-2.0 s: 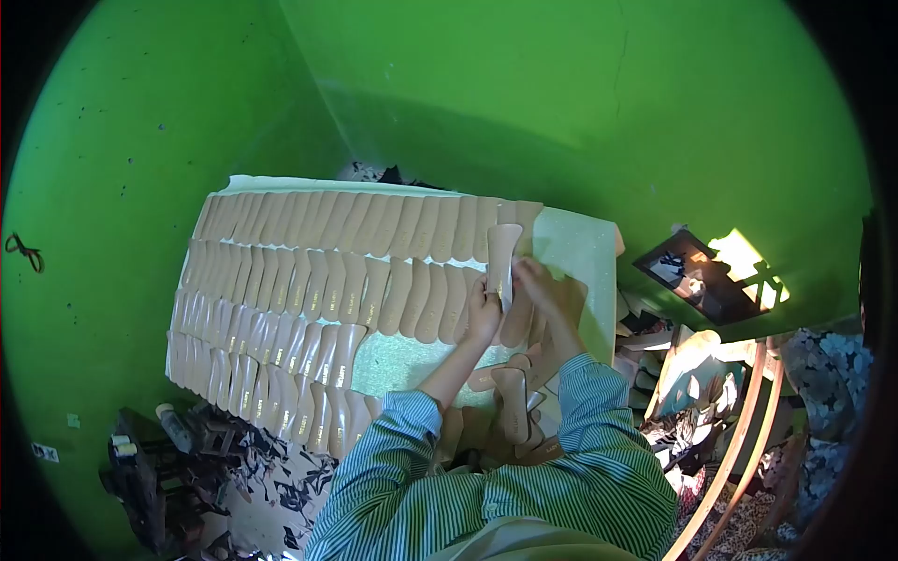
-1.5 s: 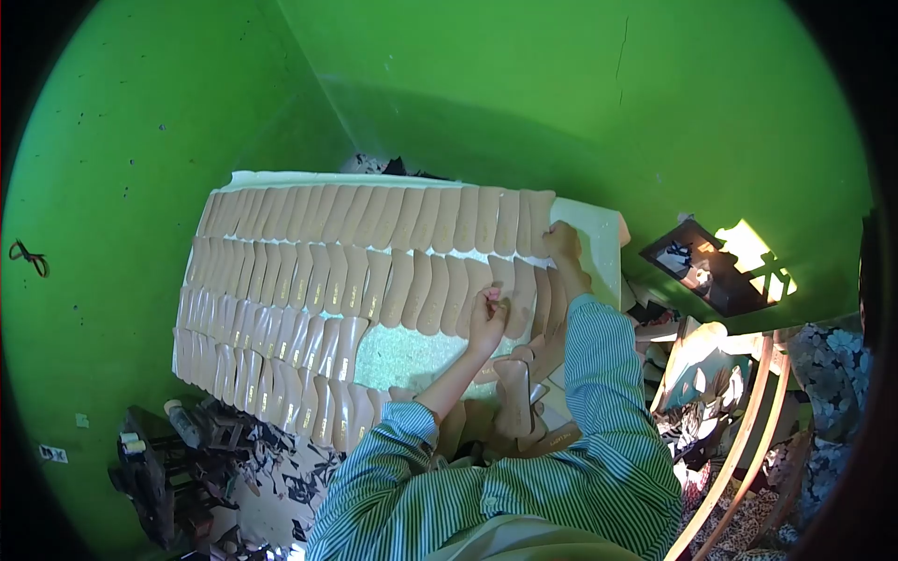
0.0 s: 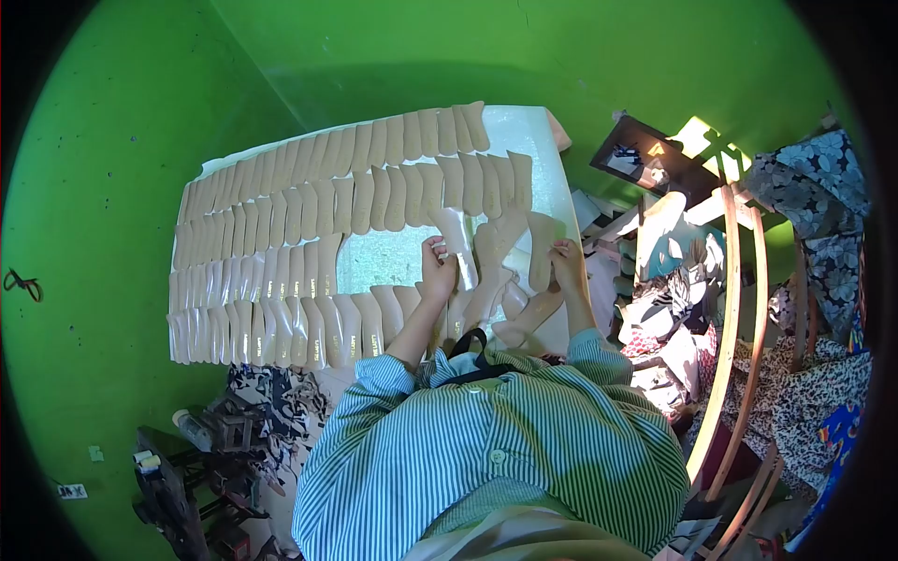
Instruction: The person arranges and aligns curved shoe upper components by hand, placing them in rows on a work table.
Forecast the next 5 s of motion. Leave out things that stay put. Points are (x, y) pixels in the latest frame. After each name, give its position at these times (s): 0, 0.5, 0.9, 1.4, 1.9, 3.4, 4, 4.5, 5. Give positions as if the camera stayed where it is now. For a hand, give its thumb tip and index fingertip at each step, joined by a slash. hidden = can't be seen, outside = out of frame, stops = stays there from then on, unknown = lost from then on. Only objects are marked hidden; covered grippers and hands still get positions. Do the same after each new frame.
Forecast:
tan curved shoe piece: (543, 250) (531, 182) (539, 177) stops
tan curved shoe piece: (501, 238) (501, 238) (501, 238) (509, 238) (519, 253) (555, 186) stops
left hand: (453, 257)/(441, 238) (466, 261)/(458, 240) (460, 254)/(447, 234) (469, 260)/(454, 238) (476, 265)/(474, 250) (454, 256)/(442, 234) (454, 260)/(455, 249) (459, 274)/(453, 255) (456, 277)/(455, 258)
right hand: (549, 248)/(553, 242) (546, 178)/(551, 175) (536, 199)/(544, 195) (516, 241)/(531, 230) (522, 260)/(530, 252) (537, 220)/(541, 215) (523, 262)/(531, 253) (503, 285)/(496, 272) (507, 280)/(507, 265)

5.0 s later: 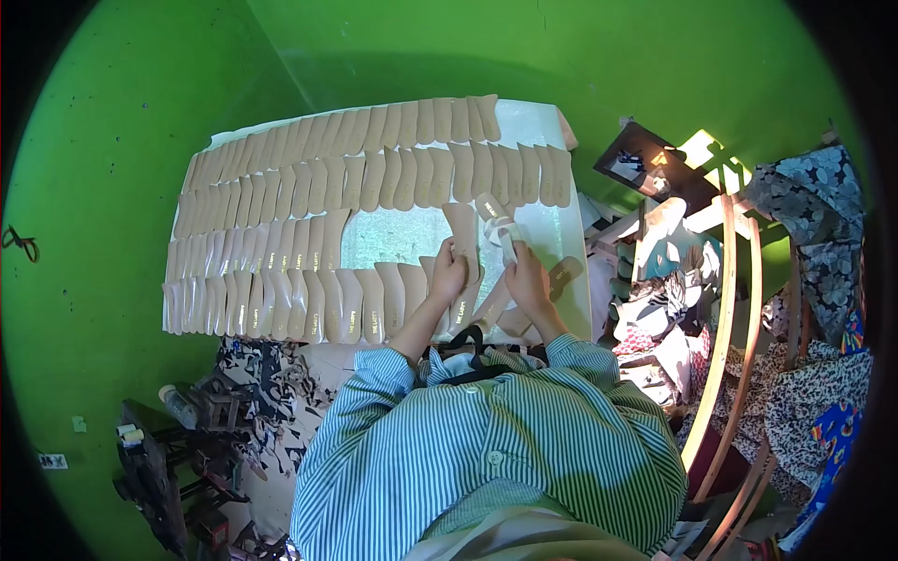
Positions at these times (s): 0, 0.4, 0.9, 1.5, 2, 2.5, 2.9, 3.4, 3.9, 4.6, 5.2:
tan curved shoe piece: (464, 238) (467, 238) (440, 226) (456, 227) (455, 217) (457, 218) (409, 228) (423, 254) (431, 246) (428, 240) (410, 244)
tan curved shoe piece: (498, 229) (528, 224) (465, 232) (502, 191) (470, 215) (477, 216) (437, 223) (448, 257) (458, 249) (461, 242) (443, 244)
left hand: (462, 257)/(462, 239) (466, 253)/(468, 236) (447, 237)/(452, 230) (468, 249)/(465, 232) (469, 237)/(460, 220) (468, 233)/(461, 218) (417, 244)/(414, 231) (432, 273)/(427, 259) (450, 266)/(444, 250) (456, 262)/(443, 244) (440, 264)/(427, 248)
right hand: (512, 263)/(513, 248) (526, 235)/(533, 221) (496, 266)/(490, 260) (500, 191)/(503, 182) (480, 243)/(481, 238) (479, 245)/(477, 239) (440, 254)/(438, 248) (453, 285)/(452, 271) (517, 265)/(520, 257) (481, 271)/(490, 258) (525, 270)/(534, 247)

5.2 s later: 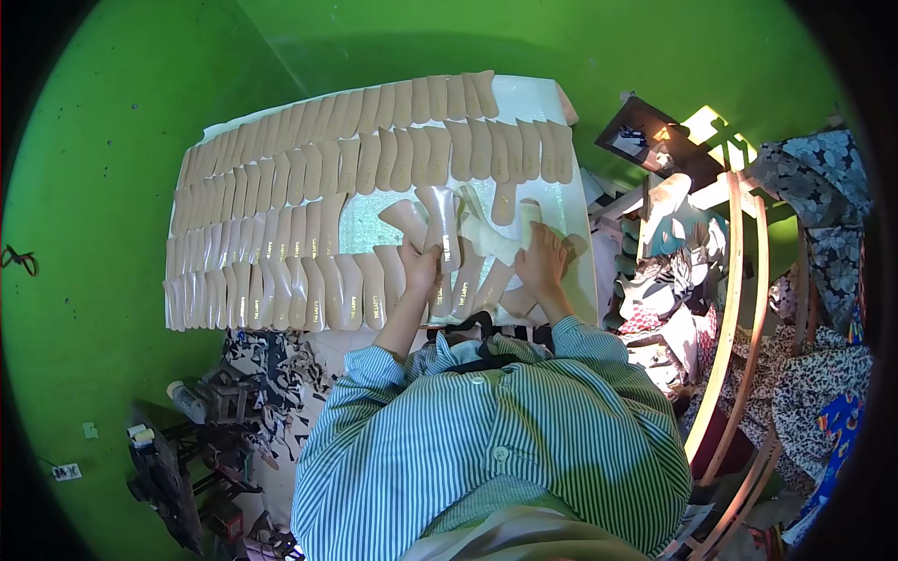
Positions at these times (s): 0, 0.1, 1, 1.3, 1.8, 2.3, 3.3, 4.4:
tan curved shoe piece: (408, 226) (407, 226) (401, 234) (406, 234) (414, 238) (416, 231) (436, 210) (448, 188)
tan curved shoe piece: (442, 224) (440, 224) (434, 232) (441, 233) (447, 240) (449, 234) (468, 213) (471, 187)
tan curved shoe piece: (492, 285) (492, 285) (492, 285) (513, 264) (495, 228) (492, 238) (508, 195) (500, 81)
pale cream shoe piece: (495, 243) (486, 239) (539, 224) stops
left hand: (440, 246)/(426, 230) (438, 245)/(424, 229) (432, 252)/(419, 237) (438, 254)/(424, 239) (443, 261)/(427, 242) (443, 255)/(427, 238) (461, 236)/(448, 217) (465, 201)/(458, 191)
right hand: (528, 249)/(536, 226) (510, 254)/(514, 229) (525, 265)/(529, 246) (528, 240)/(532, 226) (510, 197)/(517, 195) (497, 210)/(503, 207) (516, 184)/(520, 178) (506, 89)/(509, 81)

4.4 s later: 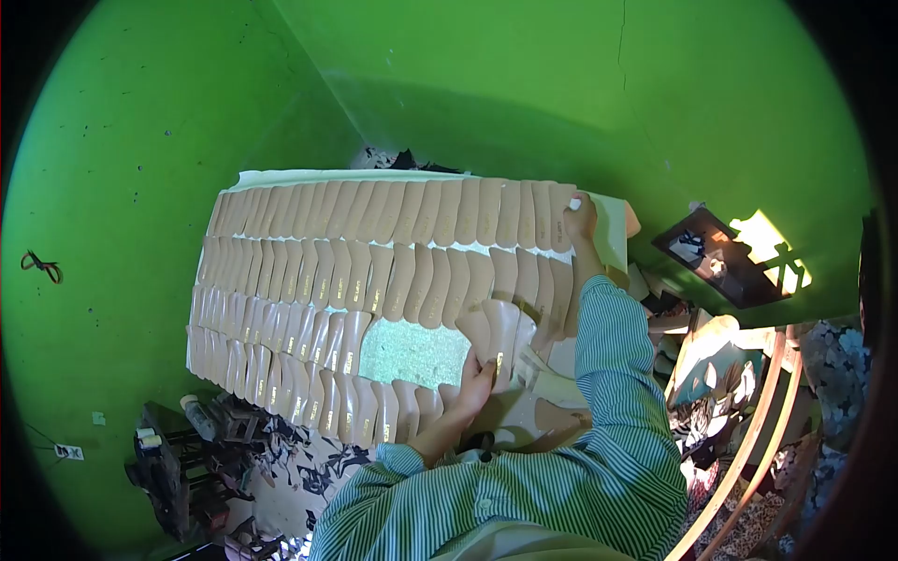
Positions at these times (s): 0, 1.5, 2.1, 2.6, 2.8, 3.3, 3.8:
tan curved shoe piece: (478, 337) (397, 387) (395, 381) (385, 377) (382, 377) (396, 369) (420, 378)
tan curved shoe piece: (504, 341) (427, 385) (427, 381) (415, 377) (410, 377) (426, 371) (450, 384)
tan curved shoe piece: hidden (501, 429) (502, 434) (481, 425) (484, 421) (481, 418) (477, 424)
left hand: (493, 358)/(489, 340) (423, 406)/(414, 388) (420, 402)/(413, 386) (411, 398)/(402, 379) (406, 397)/(398, 379) (420, 392)/(411, 372) (441, 403)/(435, 382)
right hand: (568, 207)/(573, 197) (503, 434)/(518, 413) (493, 445)/(514, 432) (451, 440)/(450, 416) (453, 445)/(452, 418) (473, 436)/(480, 409) (494, 434)/(507, 408)

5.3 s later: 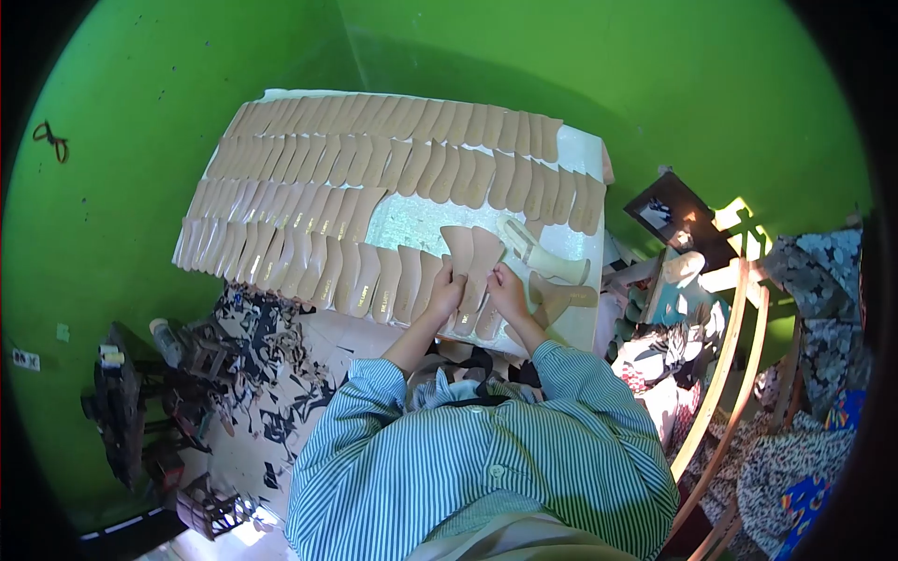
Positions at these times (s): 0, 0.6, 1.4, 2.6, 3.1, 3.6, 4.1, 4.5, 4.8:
tan curved shoe piece: (459, 254) (445, 265) (477, 287) (503, 291) (503, 291) hidden hidden hidden hidden
tan curved shoe piece: (483, 266) (469, 272) (508, 306) (522, 313) stops
tan curved shoe piece: (540, 288) (540, 288) (540, 288) (547, 317) (575, 313) (520, 303) (488, 261) (455, 248) (397, 217)
left hand: (465, 272)/(470, 262) (447, 287)/(450, 280) (477, 299)/(480, 290) (503, 318)/(518, 303) (509, 330)/(524, 315) (516, 301)/(522, 294) (470, 280)/(474, 260) (438, 266)/(439, 247) (392, 237)/(385, 211)
right hand: (488, 273)/(488, 272) (468, 287)/(470, 282) (521, 309)/(528, 307) (551, 322)/(565, 319) (580, 321)/(584, 313) (537, 305)/(533, 291) (545, 271)/(545, 250) (535, 270)/(542, 248) (537, 270)/(540, 248)

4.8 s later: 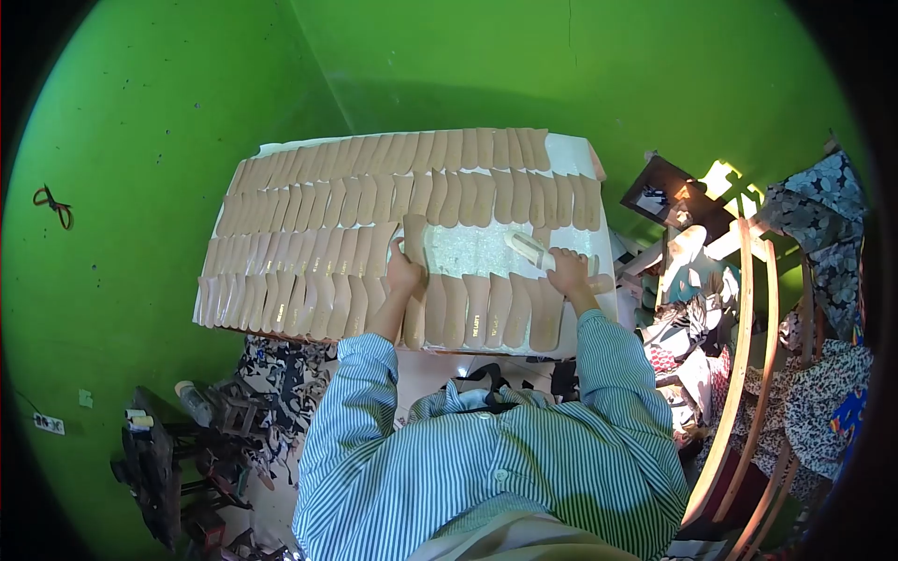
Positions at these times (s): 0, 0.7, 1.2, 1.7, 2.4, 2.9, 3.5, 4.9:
tan curved shoe piece: (414, 245) (396, 242) (409, 233) (522, 184) (556, 145) stops
left hand: (411, 266)/(400, 242) (390, 263)/(378, 239) (398, 252)/(394, 233) (513, 204)/(506, 189) (522, 168)/(516, 157) (519, 167)/(514, 154) (535, 271)/(550, 258) (556, 299)/(562, 285)
right hand: (552, 272)/(551, 252) (551, 272)/(551, 253) (539, 264)/(546, 245) (530, 210)/(530, 206) (563, 162)/(563, 162) (565, 162)/(569, 158) (603, 276)/(609, 261) (616, 270)/(612, 261)

